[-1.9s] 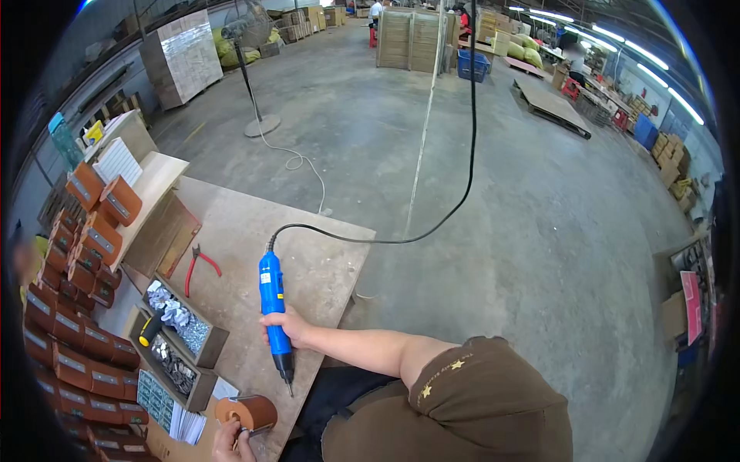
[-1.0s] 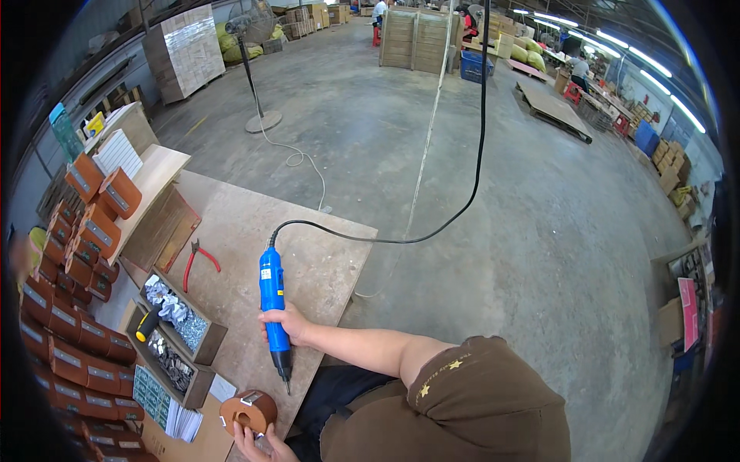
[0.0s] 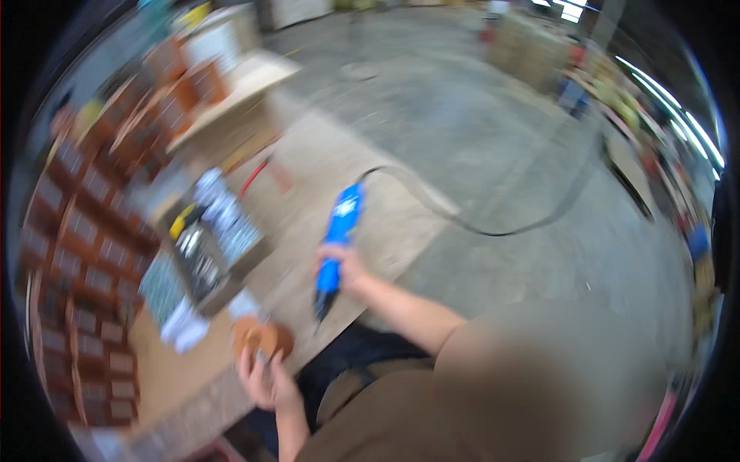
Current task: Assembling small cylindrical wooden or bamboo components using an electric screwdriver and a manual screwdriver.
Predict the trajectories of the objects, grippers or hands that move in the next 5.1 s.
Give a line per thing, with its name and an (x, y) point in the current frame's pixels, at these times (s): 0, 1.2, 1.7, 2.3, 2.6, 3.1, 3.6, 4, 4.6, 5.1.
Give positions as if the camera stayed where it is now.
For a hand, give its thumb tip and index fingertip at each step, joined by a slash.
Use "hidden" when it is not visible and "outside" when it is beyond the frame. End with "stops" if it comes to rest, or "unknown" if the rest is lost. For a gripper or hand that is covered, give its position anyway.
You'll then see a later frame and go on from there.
left hand: (274, 355)/(261, 356) (267, 352)/(250, 341) (276, 356)/(265, 346) (283, 346)/(267, 343) (288, 351)/(270, 339) (286, 354)/(277, 351) (295, 353)/(262, 342) (275, 367)/(259, 348) (283, 364)/(265, 349) (276, 360)/(260, 347)
right hand: (323, 249)/(322, 253) (337, 237)/(335, 231) (336, 238)/(334, 232) (335, 239)/(334, 232) (335, 239)/(334, 233) (335, 239)/(334, 232) (333, 240)/(331, 233) (317, 251)/(315, 251) (325, 245)/(325, 246) (336, 242)/(334, 241)

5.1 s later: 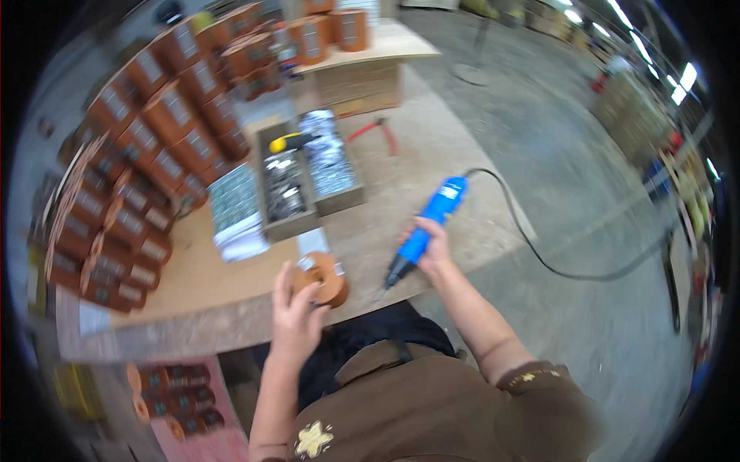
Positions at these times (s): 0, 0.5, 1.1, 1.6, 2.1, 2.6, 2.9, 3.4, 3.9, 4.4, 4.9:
blue electric screwdriver: (427, 228) (419, 233) (419, 223) (417, 223) (415, 222) (447, 214) (461, 252) (438, 283) (444, 287) (453, 303) (453, 279)
left hand: (322, 309)/(314, 290) (364, 328)/(362, 326) (324, 179)/(325, 176) (320, 183)/(322, 186) (287, 190)/(290, 182) (315, 335)/(318, 330) (344, 331)/(355, 333) (328, 329)/(340, 336) (331, 331)/(341, 336) (343, 338)/(355, 342) (341, 329)/(351, 333)
right hand: (418, 219)/(414, 218) (417, 224)/(406, 206) (412, 218)/(408, 210) unknown

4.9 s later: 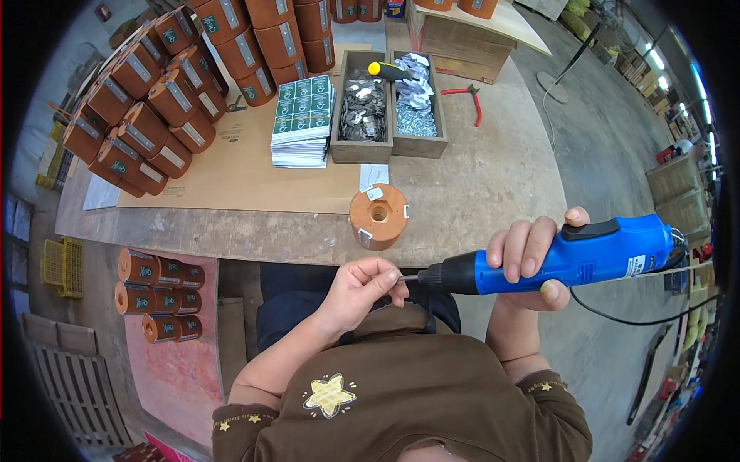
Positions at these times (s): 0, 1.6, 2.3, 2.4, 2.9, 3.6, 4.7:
blue electric screwdriver: (553, 258) (592, 281) (580, 269) (578, 270) (577, 270) (571, 251) (573, 254)
brown wooden cylinder with metal strips: (378, 216) (378, 216) (378, 216) (378, 216) (380, 217) (399, 224) (389, 222)
small silver screw: (401, 278) (452, 272) (433, 273) (431, 273) (432, 271) (414, 261) (424, 259)
small metal clip: hidden (365, 123) (365, 168) (365, 176) (365, 231) (406, 244) (385, 241)
left hand: (392, 272)/(400, 280) (357, 126)/(360, 121) (370, 222)/(373, 215) (368, 227)/(371, 220) (353, 243)/(371, 213) (401, 256)/(400, 230) (381, 250)/(388, 230)
right hand: (546, 290)/(580, 200) (605, 299)/(631, 235) (595, 285)/(615, 219) (593, 286)/(613, 218) (589, 287)/(613, 218) (576, 264)/(597, 192) (577, 267)/(599, 200)

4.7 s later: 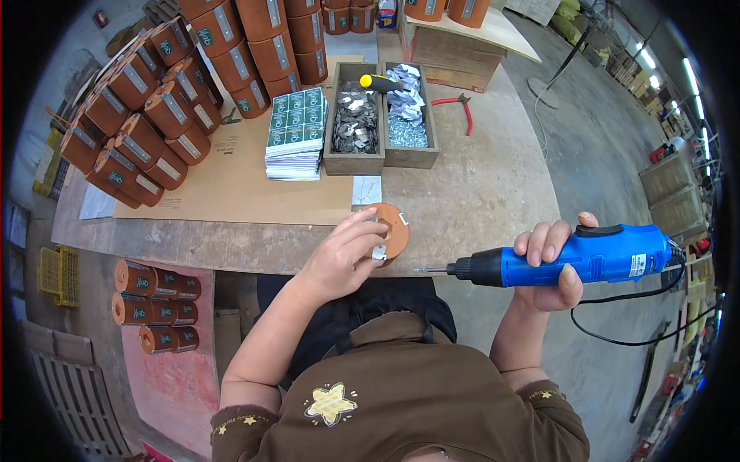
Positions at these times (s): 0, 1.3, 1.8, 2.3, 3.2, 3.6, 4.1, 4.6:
blue electric screwdriver: (564, 260) (507, 212) (497, 194) (487, 173) (482, 167) (481, 164) (476, 165) (464, 166)
small silver screw: (417, 269) (361, 246) hidden hidden hidden hidden hidden hidden
right hand: (568, 272)/(589, 205) (454, 230)/(493, 148) (417, 224)/(444, 141) (406, 212)/(427, 137) (405, 209)/(423, 144) (401, 210)/(418, 146) (392, 214)/(415, 144) (380, 221)/(389, 156)

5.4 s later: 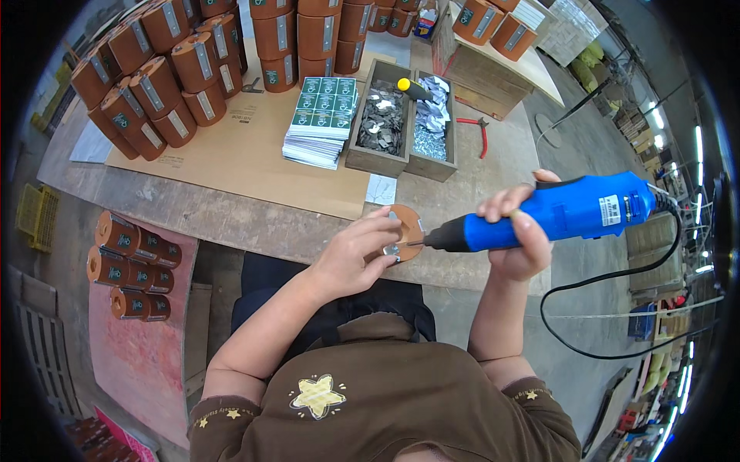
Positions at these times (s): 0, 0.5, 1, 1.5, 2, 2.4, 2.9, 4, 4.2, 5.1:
blue electric screwdriver: (541, 216) (563, 245) (529, 236) (487, 235) (487, 234) (487, 233) (487, 234) (561, 268) (563, 273) (568, 282)
small metal clip: (390, 249) (402, 231) (415, 213) stops
small silver screw: hidden hidden hidden hidden hidden hidden (398, 158) (397, 253) (399, 258) (401, 264)
left hand: (392, 260)/(395, 238) (398, 260)/(400, 233) (384, 205)/(398, 169) (424, 135)/(426, 132) (424, 155)/(428, 148) (433, 143)/(435, 140) (394, 158)/(395, 164) (387, 247)/(391, 261) (388, 250)/(393, 262) (395, 255)/(400, 269)
right hand: (525, 220)/(538, 165) (569, 245)/(580, 202) (530, 230)/(533, 207) (490, 228)/(485, 214) unknown

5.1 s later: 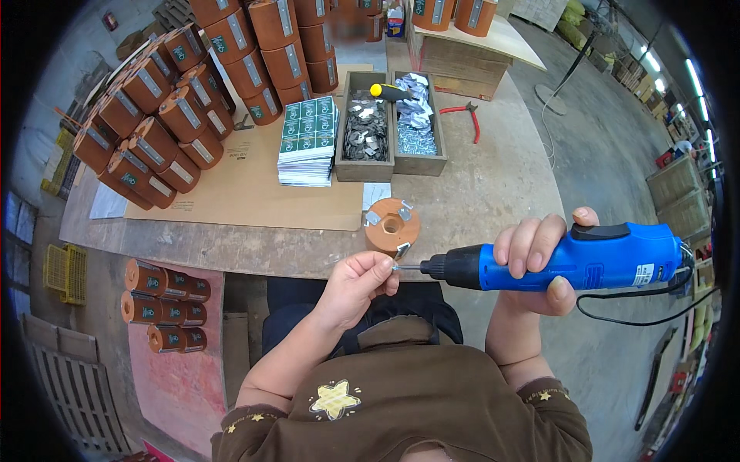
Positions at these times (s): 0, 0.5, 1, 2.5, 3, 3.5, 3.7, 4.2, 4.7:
blue electric screwdriver: (555, 261) (555, 272) (545, 248) (499, 209) (506, 217) (505, 214) (504, 214) (480, 210) (473, 202)
small silver screw: (394, 267) (401, 275) (403, 281) (422, 277) (428, 276) (418, 286) (418, 287) (420, 277) (423, 263)
left hand: (386, 259)/(394, 272) (392, 265)/(398, 279) (395, 281)/(398, 285) (420, 275)/(421, 283) (422, 276)/(426, 283) (414, 286)/(418, 293) (415, 286)/(418, 292) (417, 277)/(419, 283) (396, 286)/(393, 267)
right hand: (560, 287)/(590, 199) (549, 306)/(591, 217) (536, 274)/(552, 203) (509, 196)/(496, 176) (519, 211)/(509, 183) (507, 213)/(497, 184) (508, 215)/(497, 186) (490, 196)/(476, 183) (483, 180)/(468, 178)

